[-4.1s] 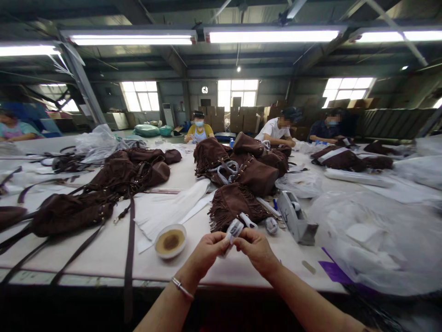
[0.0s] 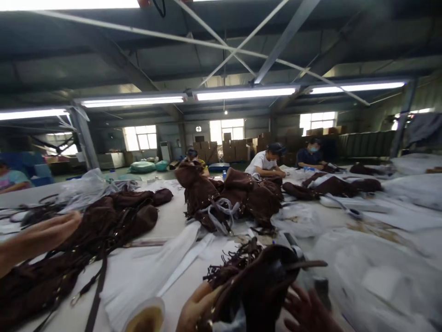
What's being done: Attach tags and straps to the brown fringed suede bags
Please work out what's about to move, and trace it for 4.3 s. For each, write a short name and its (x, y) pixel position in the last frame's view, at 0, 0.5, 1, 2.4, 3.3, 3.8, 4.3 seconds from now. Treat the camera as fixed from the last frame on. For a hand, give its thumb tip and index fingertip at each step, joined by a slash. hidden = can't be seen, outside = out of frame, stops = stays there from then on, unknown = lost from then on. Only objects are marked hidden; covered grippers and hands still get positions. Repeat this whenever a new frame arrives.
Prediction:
brown fringed suede bag: (252, 286) (236, 294) (232, 331) (218, 283) (223, 286) stops
left hand: (226, 310)/(231, 293) (187, 307)/(201, 284) unknown

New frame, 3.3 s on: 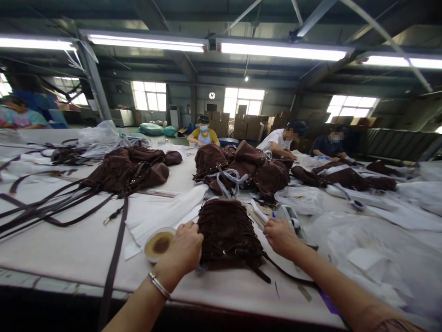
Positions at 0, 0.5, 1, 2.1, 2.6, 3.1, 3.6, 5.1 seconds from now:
left hand: (201, 242)/(205, 245) (207, 264)/(211, 269) (241, 255)/(243, 265) (240, 253)/(245, 260) (242, 269)/(246, 286) (240, 264)/(238, 279) (231, 263)/(234, 272) (238, 261)/(249, 268)
right hand: (267, 234)/(263, 238) (248, 254)/(246, 250) (248, 271)/(240, 268) (231, 275)/(232, 288) (235, 280)/(237, 292) (227, 289)/(226, 301) (249, 263)/(253, 252) (261, 269)/(256, 261)

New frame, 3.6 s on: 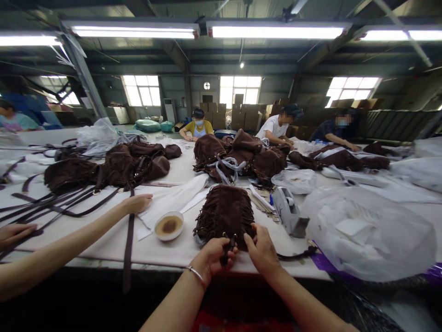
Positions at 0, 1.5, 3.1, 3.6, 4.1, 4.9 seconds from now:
small white wrapping paper: hidden hidden hidden hidden (387, 311) (252, 266)
left hand: (231, 236)/(234, 243) (237, 234)/(246, 239) unknown
right hand: (247, 234)/(250, 227) (257, 238)/(253, 234) (431, 326)/(416, 315) (393, 314)/(394, 311) (388, 279)/(384, 285) (263, 256)/(258, 245)

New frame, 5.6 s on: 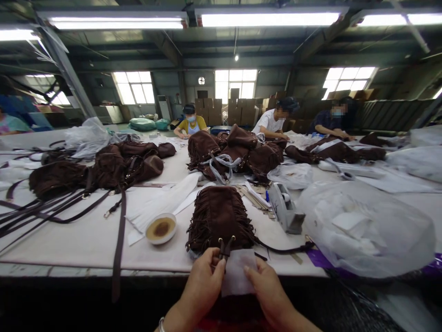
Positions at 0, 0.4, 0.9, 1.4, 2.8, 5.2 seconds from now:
small white wrapping paper: (239, 271) (229, 260) (229, 257) (231, 260) (226, 257) hidden
left hand: (224, 259)/(225, 253) (219, 259)/(216, 259) (224, 259)/(222, 265) (227, 248)/(226, 261) (229, 256)/(232, 259) unknown
right hand: (242, 266)/(239, 257) (233, 254)/(230, 250) (224, 258)/(224, 252) (224, 257)/(224, 257) (231, 268)/(221, 260) (301, 225)/(300, 231)

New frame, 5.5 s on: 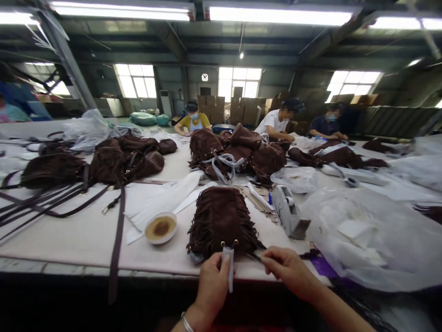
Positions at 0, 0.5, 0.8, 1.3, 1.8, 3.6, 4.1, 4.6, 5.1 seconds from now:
small white wrapping paper: (228, 267) (224, 260) (224, 257) (225, 262) (227, 266) hidden hidden hidden (225, 265)
left hand: (231, 254)/(233, 264) (225, 258)/(230, 261) (225, 261)/(218, 244) (226, 257)/(229, 254) (230, 254)/(230, 253) unknown
right hand: (266, 257)/(267, 268) (228, 254)/(228, 263) (228, 253)/(229, 262) (234, 256)/(228, 257) (230, 250)/(235, 262) (294, 213)/(290, 218) (302, 210)/(303, 216) (303, 233)/(305, 240) (221, 276)/(226, 291)

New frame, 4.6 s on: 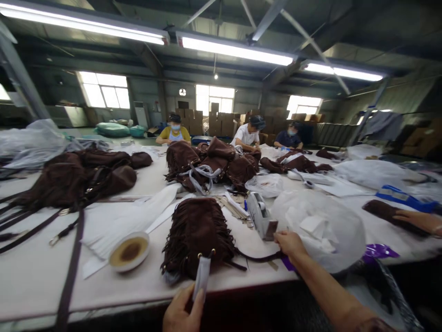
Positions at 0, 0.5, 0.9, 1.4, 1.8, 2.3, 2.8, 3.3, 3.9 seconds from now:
brown fringed suede bag: hidden (195, 236) (195, 237) (195, 237) (197, 238) (199, 235) (201, 234) (198, 219) (195, 210)
small white wrapping paper: hidden (201, 280) (203, 275) (202, 280) (204, 282) (205, 282) (204, 283) (200, 251) (210, 226)
right hand: (273, 235)/(275, 241) (196, 293)/(201, 309) (200, 289)/(205, 301) (206, 293)/(205, 291) (203, 289)/(211, 298) (215, 284)/(218, 297) (231, 272)/(222, 267) (208, 254)/(203, 228) (205, 245)/(203, 240)

